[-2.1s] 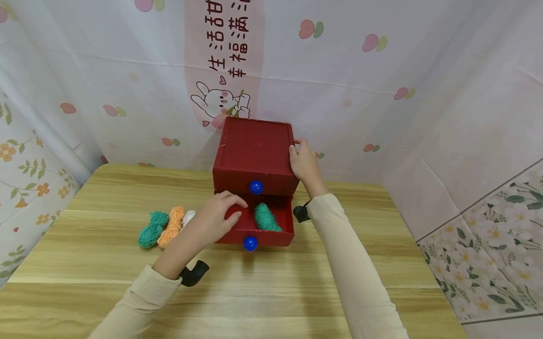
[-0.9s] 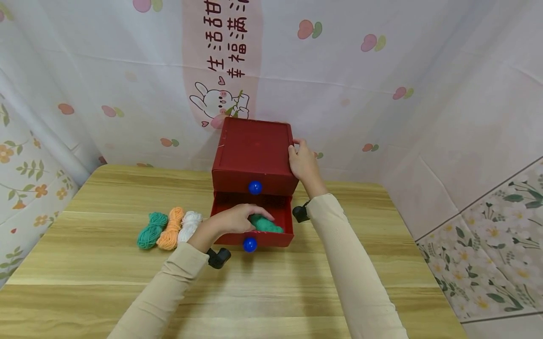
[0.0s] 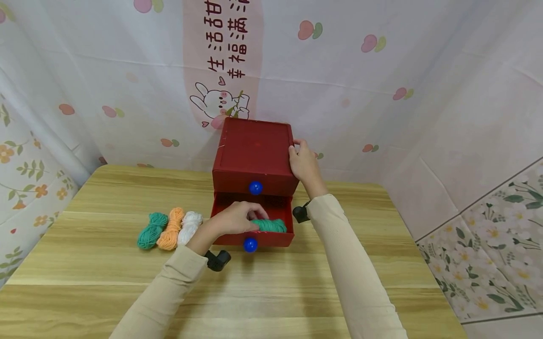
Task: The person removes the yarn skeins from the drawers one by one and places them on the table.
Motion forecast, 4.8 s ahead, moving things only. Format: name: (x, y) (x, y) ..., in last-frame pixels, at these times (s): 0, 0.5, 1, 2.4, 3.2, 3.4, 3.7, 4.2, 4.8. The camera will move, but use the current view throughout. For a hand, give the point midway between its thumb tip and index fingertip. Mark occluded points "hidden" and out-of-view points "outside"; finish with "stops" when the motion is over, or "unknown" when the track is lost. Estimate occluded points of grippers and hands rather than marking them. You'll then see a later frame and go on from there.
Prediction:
green yarn skein: (268, 226) (260, 214) (203, 206) (135, 227) stops
left hand: (266, 226) (258, 215) (197, 206) (132, 239) (135, 237) (134, 237) (151, 231) (234, 255) (258, 246)

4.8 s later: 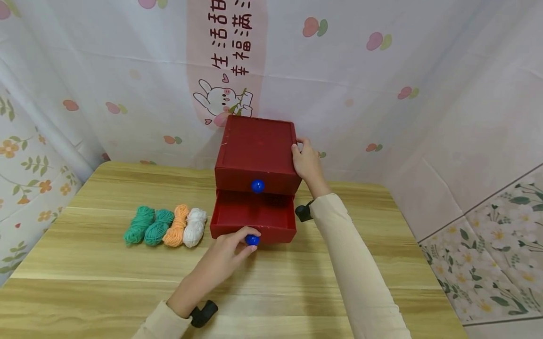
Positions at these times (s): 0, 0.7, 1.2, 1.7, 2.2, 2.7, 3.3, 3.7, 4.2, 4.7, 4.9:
red drawer with blue knob: (254, 223) (254, 214) (255, 206) (256, 201) stops
red drawer with blue knob: hidden hidden (257, 218) (257, 218) (257, 218) (257, 218) (255, 216) (255, 217) (253, 219) (253, 228) (252, 231)
left hand: (260, 244) (261, 231) (262, 217) (262, 206) (263, 206) (251, 216) (257, 220) (257, 220) (258, 226) (257, 236) (256, 241)

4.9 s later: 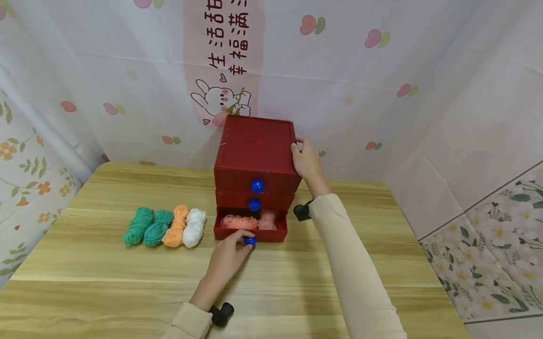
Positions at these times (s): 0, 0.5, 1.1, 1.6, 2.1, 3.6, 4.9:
red drawer with blue knob: (251, 231) (250, 237) (250, 246) stops
coral yarn skein: (240, 222) (240, 222) (240, 222) (240, 222) (240, 222) (242, 247) (200, 227)
left hand: (256, 242) (254, 250) (255, 267) (252, 268) (243, 236) (247, 248) (204, 218)

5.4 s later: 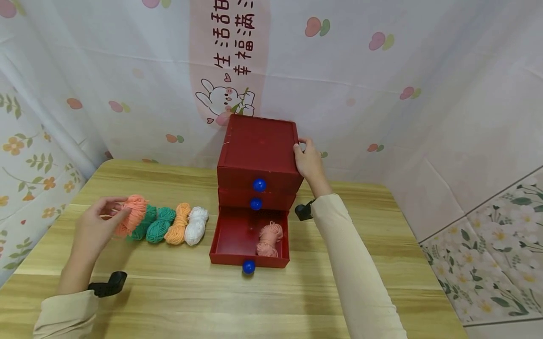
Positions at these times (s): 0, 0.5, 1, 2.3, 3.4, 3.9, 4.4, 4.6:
pale pink yarn skein: (269, 240) (269, 240) (269, 240) (269, 240) (269, 235) (254, 226) (195, 213) (165, 211)
left hand: (129, 204) (115, 210) (118, 210) (265, 239) (267, 234) (249, 227) (187, 213) (156, 210)

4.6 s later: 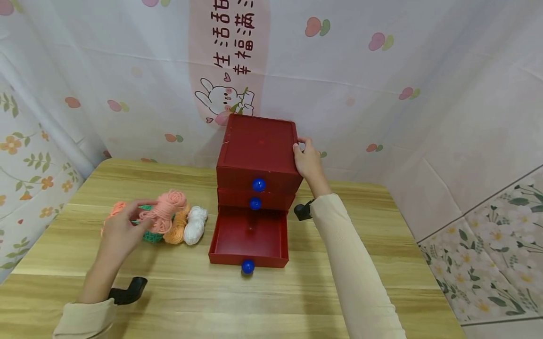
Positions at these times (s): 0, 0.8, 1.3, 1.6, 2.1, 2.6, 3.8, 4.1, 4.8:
red drawer with blue knob: (249, 247) (249, 247) (249, 247) (249, 247) (249, 247) (249, 247) (251, 241) (252, 234) (254, 217)
pale pink yarn skein: (165, 211) (94, 204) (94, 214) stops
left hand: (156, 210) (84, 206) (81, 218) (83, 222) (118, 214) (214, 251) (254, 257) (255, 246) (255, 226)

